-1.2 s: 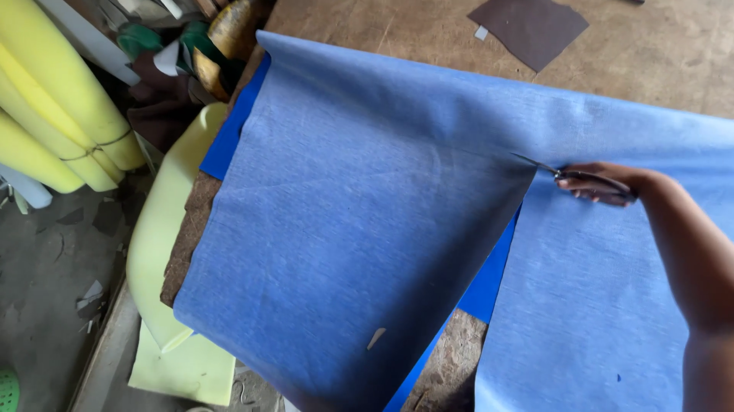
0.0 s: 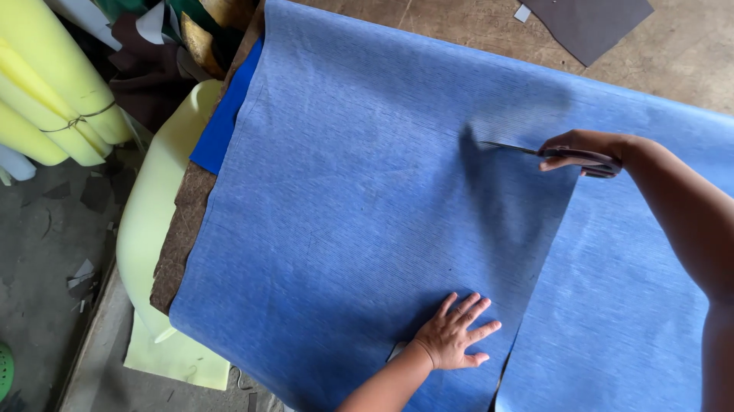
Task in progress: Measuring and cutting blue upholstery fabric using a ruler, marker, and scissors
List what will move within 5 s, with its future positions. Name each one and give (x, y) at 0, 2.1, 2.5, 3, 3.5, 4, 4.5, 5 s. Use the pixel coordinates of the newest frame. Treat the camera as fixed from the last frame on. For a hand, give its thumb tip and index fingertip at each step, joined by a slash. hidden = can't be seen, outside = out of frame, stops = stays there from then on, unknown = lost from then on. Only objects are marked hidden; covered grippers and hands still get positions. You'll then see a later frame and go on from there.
scissors with dark red handles: (550, 154) (266, 100) (412, 193) (695, 373) outside outside outside outside
square blue fabric piece: (367, 257) (367, 257) (413, 203) (535, 123) (561, 277) (485, 239) (397, 262) (383, 289)
right hand: (536, 167)/(536, 166) (280, 103)/(273, 101) outside (694, 339)/(685, 346) outside outside outside outside

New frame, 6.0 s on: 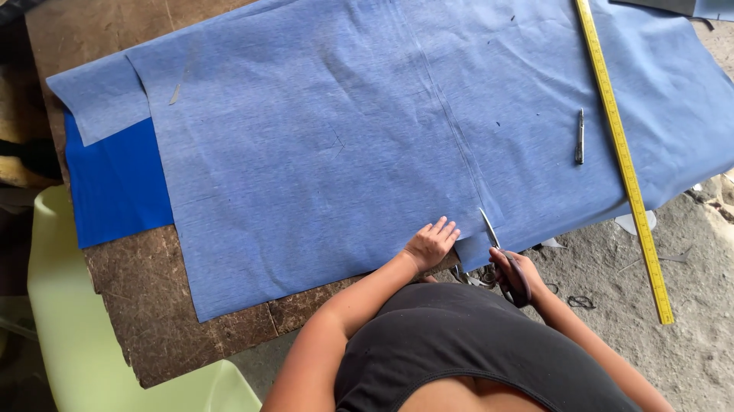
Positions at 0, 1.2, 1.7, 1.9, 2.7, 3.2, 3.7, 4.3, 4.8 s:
scissors with dark red handles: (501, 255) (486, 217) (480, 196) (476, 199) (470, 180) (468, 170) (469, 172) (511, 186) (511, 186)
square blue fabric piece: (310, 160) (314, 162) (317, 172) (318, 172) (311, 183) (304, 190) (289, 203) (287, 192) (326, 137)
left hand: (453, 238)/(461, 230) (446, 258)/(458, 254) (436, 271)/(446, 271) (426, 265)/(438, 266) (397, 278)/(423, 262) (370, 292)/(397, 282) (345, 314)/(375, 307) (279, 236)/(288, 230) (419, 118)/(422, 95)
right hand: (490, 248)/(491, 266) (472, 197)/(477, 212) (460, 176)/(468, 192) (464, 176)/(471, 202) (458, 155)/(463, 181) (459, 146)/(459, 173) (464, 142)/(461, 170) (466, 211)/(476, 179) (437, 185)/(442, 191)

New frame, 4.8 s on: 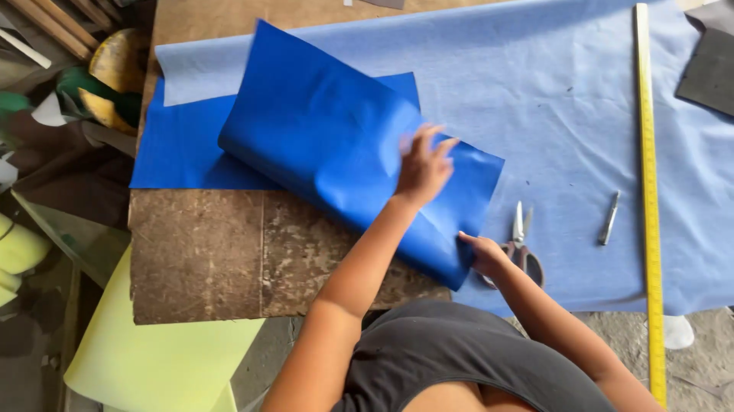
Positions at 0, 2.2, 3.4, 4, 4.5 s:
large blue fabric sheet: (516, 137) (502, 151) (410, 107) (392, 126) (385, 139)
long yellow ruler: (650, 212) (650, 212) (540, 131) (561, 176) (549, 173)
left hand: (449, 159)/(456, 139) (431, 160)/(414, 154) (321, 130)/(302, 120) (358, 246)/(336, 236) (340, 237)/(333, 235)
right hand: (455, 229)/(460, 237) outside (527, 199)/(536, 190) (568, 213)/(579, 211) (609, 223)/(620, 212)

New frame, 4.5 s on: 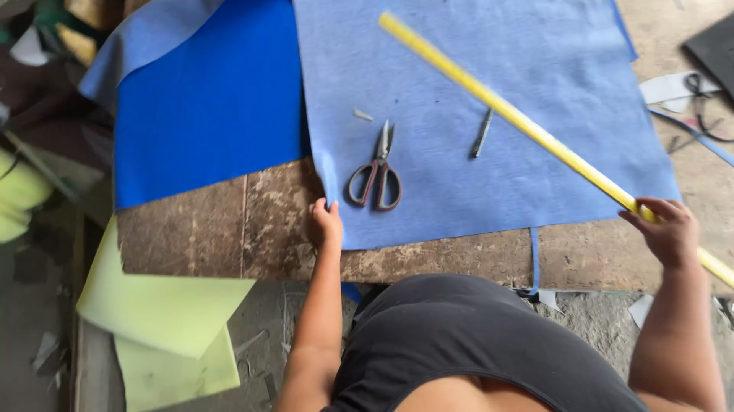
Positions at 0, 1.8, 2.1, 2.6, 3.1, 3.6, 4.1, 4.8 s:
scissors with dark red handles: (380, 166) (380, 166) (380, 166) (380, 166) (380, 166) (380, 166) (380, 166) (275, 165)
large blue fabric sheet: (390, 97) (382, 112) stops
long yellow ruler: (562, 154) hidden (499, 240) (517, 232) (531, 231) (522, 231) (536, 230) (523, 204)
black and silver marker pen: (482, 133) (482, 133) (482, 133) (482, 133) (482, 133) (633, 215) (629, 217) (574, 220)
left hand: (334, 201)/(327, 198) (291, 225)/(285, 214) (292, 232)/(290, 225) (284, 234)/(280, 226) (287, 233)/(267, 220) (285, 233)/(267, 222) (303, 222)/(289, 208) (294, 181)/(279, 167)

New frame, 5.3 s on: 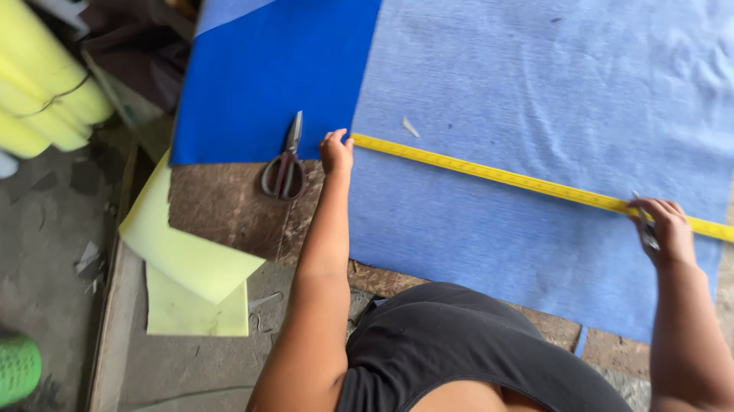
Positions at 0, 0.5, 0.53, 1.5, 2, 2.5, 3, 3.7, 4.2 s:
long yellow ruler: (591, 199) (592, 213) (592, 213) (598, 203) (577, 381) (551, 391) (546, 392) (551, 382) (552, 377)
black and silver marker pen: (646, 223) outside outside (627, 220) (589, 370) outside outside (672, 280) (638, 256)
left hand: (349, 139)/(346, 126) (353, 140)/(345, 128) (353, 140)/(345, 129) (352, 136)/(348, 127) (508, 170)/(511, 150) (581, 289)/(594, 260) (577, 289)/(587, 261) (577, 291)/(586, 256) (572, 289)/(584, 255)
right hand: (631, 214)/(628, 207) (696, 218)/(705, 211) (693, 219)/(699, 212) (609, 204)/(613, 193) (555, 330)/(569, 342) (548, 385)/(552, 400) (542, 388)/(549, 402) (628, 264)/(628, 263) (609, 243)/(611, 245)

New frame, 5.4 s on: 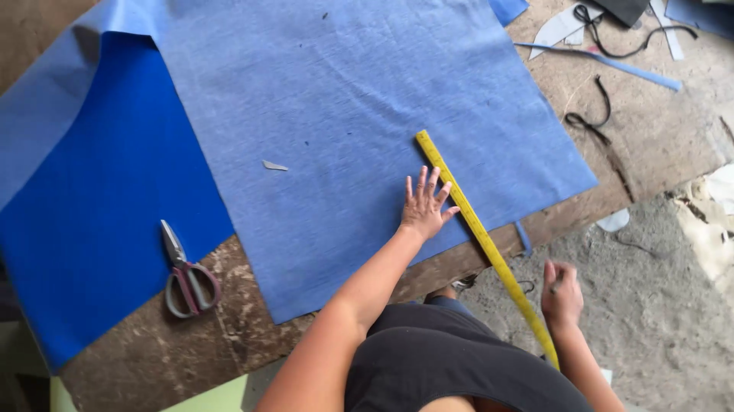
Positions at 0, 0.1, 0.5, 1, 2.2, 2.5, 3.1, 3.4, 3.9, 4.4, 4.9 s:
long yellow ruler: (514, 288) (506, 294) (398, 321) (381, 351) (367, 338) (367, 334) (372, 333) (391, 333) (460, 261) (472, 181) (459, 181)
black and silver marker pen: (556, 284) (534, 313) (431, 356) (420, 370) (357, 218) (355, 190) (324, 189) (477, 377) (588, 260) (554, 153) (544, 118)
left hand: (460, 210)/(449, 186) (434, 218)/(422, 196) (341, 255)/(326, 226) (347, 258)/(332, 222) (345, 259)/(325, 229) (346, 259)/(326, 229) (346, 258)/(328, 226) (319, 255)/(306, 231) (299, 268)/(279, 260) (304, 249)/(270, 255) (315, 240)/(270, 252)
right hand: (547, 261)/(552, 267) (516, 292)/(521, 299) (403, 346)/(409, 344) (390, 363)/(397, 363) (337, 217)/(338, 218) (333, 190)/(335, 190) (314, 186)/(310, 178) (460, 355)/(471, 353) (586, 251)/(575, 242) (539, 161)/(543, 142) (522, 119)/(510, 116)

